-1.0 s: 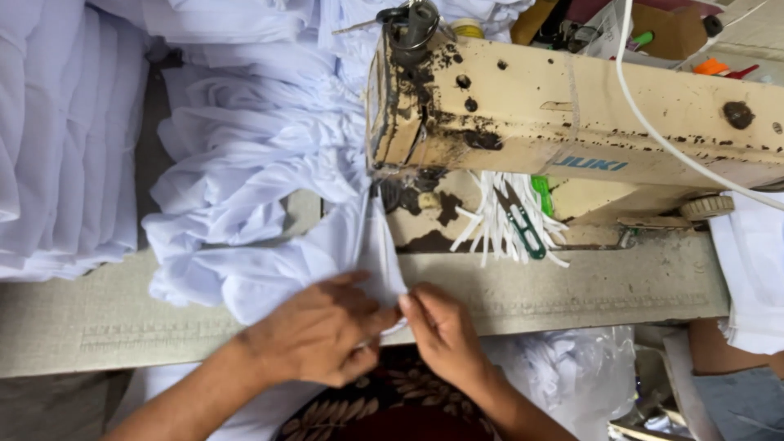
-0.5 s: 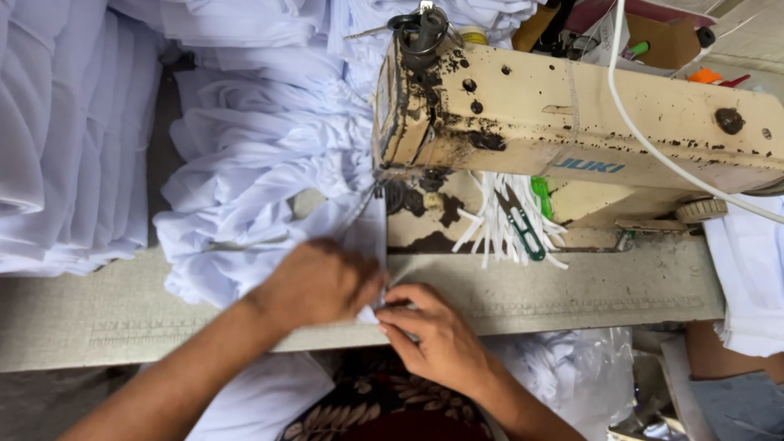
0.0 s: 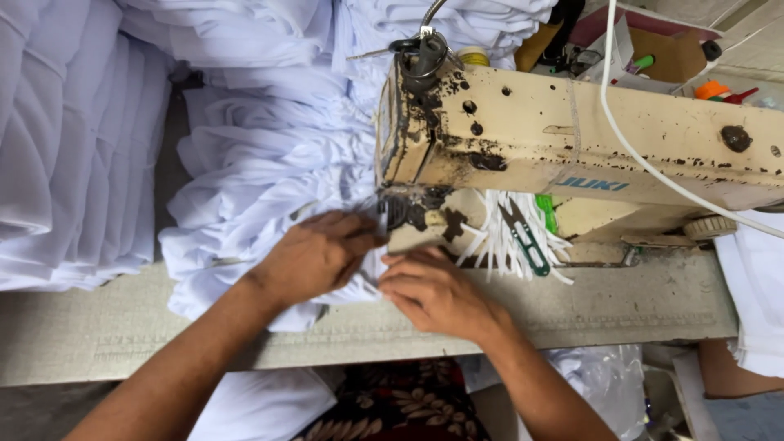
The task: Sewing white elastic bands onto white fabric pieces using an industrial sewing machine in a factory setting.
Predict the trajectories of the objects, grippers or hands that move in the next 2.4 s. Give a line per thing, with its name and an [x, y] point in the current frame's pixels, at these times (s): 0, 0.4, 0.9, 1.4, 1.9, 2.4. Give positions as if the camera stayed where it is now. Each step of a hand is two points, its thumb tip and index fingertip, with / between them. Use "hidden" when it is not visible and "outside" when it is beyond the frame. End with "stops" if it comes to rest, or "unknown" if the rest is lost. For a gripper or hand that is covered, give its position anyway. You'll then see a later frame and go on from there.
white fabric garment with elastic hem: [270, 220] [271, 193] [281, 214] [265, 210] [269, 218] [259, 194]
left hand: [369, 256]/[381, 244] [353, 255]/[344, 247] [377, 274]/[383, 260] [365, 241]/[378, 225] [377, 285]/[378, 267] [353, 209]/[364, 203]
right hand: [386, 293]/[378, 292] [397, 254]/[387, 231] [383, 343]/[379, 334] [389, 279]/[379, 273] [382, 330]/[366, 323] [367, 256]/[352, 242]

